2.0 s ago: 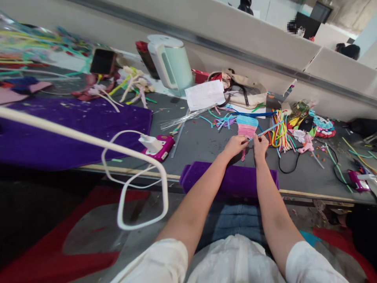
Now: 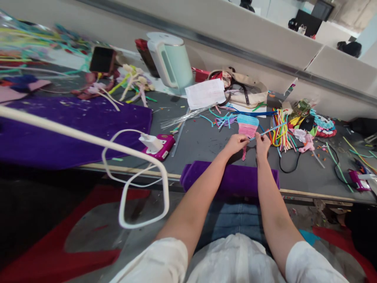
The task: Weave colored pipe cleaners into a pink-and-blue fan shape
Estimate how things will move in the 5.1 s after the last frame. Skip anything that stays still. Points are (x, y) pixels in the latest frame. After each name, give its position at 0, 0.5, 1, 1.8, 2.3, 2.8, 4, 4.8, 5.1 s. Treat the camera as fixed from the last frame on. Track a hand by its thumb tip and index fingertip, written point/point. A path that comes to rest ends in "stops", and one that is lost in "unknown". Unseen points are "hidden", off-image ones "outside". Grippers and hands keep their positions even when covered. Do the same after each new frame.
long light blue pipe cleaner: (267, 131) (269, 135) (265, 127) (258, 120) (255, 121) (258, 117) (260, 119) (212, 112) (206, 113)
left hand: (249, 142)/(248, 145) (248, 139)/(248, 142) (249, 140)/(250, 142) (250, 145)/(248, 142) (250, 146)/(248, 144) (248, 146)/(248, 143) (248, 140)/(247, 137) (228, 125)/(227, 129) (219, 124)/(220, 128)
right hand: (258, 132)/(258, 140) (264, 131)/(261, 138) (255, 133)/(255, 138) (252, 135)/(251, 139) (250, 136)/(250, 141) (249, 137)/(250, 141) (248, 137)/(251, 143) (250, 133)/(249, 136) (243, 124)/(242, 124)

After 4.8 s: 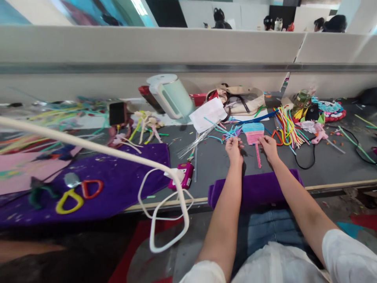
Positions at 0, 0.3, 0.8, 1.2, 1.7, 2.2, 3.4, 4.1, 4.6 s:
long light blue pipe cleaner: (219, 128) (213, 131) (207, 131) (210, 128) (217, 131) (231, 123) (237, 132) stops
short light blue pipe cleaner piece: hidden hidden (231, 129) (231, 129) (234, 121) (249, 135) (250, 140) stops
left hand: (236, 136)/(236, 139) (228, 137)/(230, 140) (226, 138)/(228, 141) (230, 136)/(229, 141) (231, 136)/(231, 141) (241, 136)/(240, 137) (248, 140)/(244, 139) stops
right hand: (259, 137)/(258, 140) (249, 130)/(248, 130) (234, 128)/(235, 132) (235, 129)/(236, 131) (239, 124)/(239, 124) (251, 136)/(251, 137) (254, 141)/(254, 143) (251, 142)/(249, 143) (251, 142)/(251, 144)

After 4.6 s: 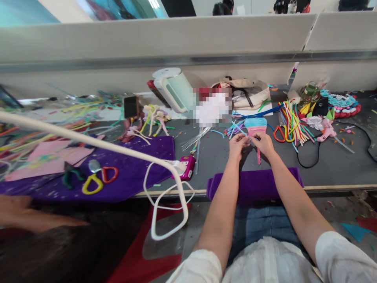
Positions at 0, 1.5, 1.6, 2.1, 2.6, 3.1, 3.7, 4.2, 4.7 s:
long light blue pipe cleaner: (238, 127) (236, 132) (230, 130) (228, 132) (223, 136) stops

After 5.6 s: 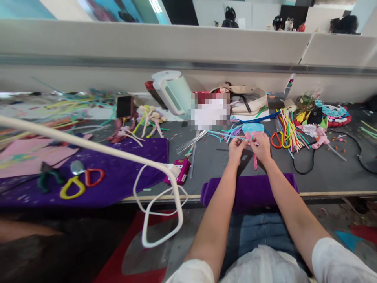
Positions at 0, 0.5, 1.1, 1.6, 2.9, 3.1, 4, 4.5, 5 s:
long light blue pipe cleaner: (227, 135) (227, 137) (229, 134) (226, 133) (234, 136) (233, 135) (232, 135) (230, 134) (228, 128)
left hand: (248, 140)/(245, 138) (246, 141)/(242, 141) (248, 140)/(245, 139) (246, 140)/(244, 143) (248, 140)/(246, 144) (241, 137)/(244, 144) stops

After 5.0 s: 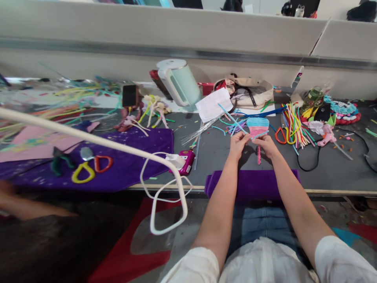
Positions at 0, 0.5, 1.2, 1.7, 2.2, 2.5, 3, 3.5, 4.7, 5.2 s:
long light blue pipe cleaner: (233, 120) (233, 119) (236, 123) (231, 118) (237, 116) (240, 115) (236, 116) (243, 115) (264, 112) (258, 112)
short light blue pipe cleaner piece: (260, 135) (258, 134) (256, 134) (253, 134) (255, 133) (256, 133) (254, 134) (252, 134) (257, 133) (260, 132)
left hand: (251, 134)/(248, 139) (252, 135)/(249, 139) (252, 134)/(250, 138) (250, 133)/(247, 137) (252, 133)/(249, 138) (252, 133)/(249, 139) (250, 132)/(247, 137) (249, 131)/(249, 134) (256, 140)/(256, 139) (258, 139)/(256, 139)
right hand: (252, 141)/(253, 142) (253, 142)/(255, 142) (252, 142)/(255, 143) (250, 140)/(253, 141) (252, 141)/(253, 141) (251, 142)/(253, 143) (249, 140)/(250, 142) (253, 136)/(255, 138) (257, 136)/(259, 138) (257, 134)/(260, 137)

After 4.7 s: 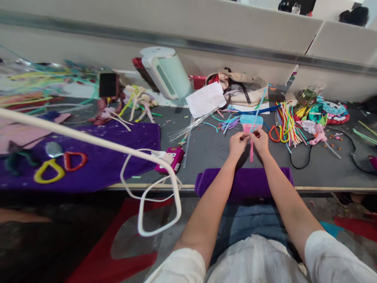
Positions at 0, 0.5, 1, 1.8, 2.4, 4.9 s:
long light blue pipe cleaner: (259, 110) (252, 110) (253, 110) (253, 111) (239, 109) (239, 110)
short light blue pipe cleaner piece: (251, 131) (254, 130) (253, 130) (254, 130) (242, 127) (236, 120)
left hand: (250, 138)/(249, 137) (252, 138)/(249, 137) (253, 138)/(250, 138) (251, 137)/(248, 137) (245, 132)/(244, 132) (244, 129)/(241, 131)
right hand: (250, 134)/(253, 136) (250, 132)/(253, 135) (250, 131)/(254, 135) (250, 132)/(253, 137) (255, 128)/(252, 130) (356, 97)/(350, 96)

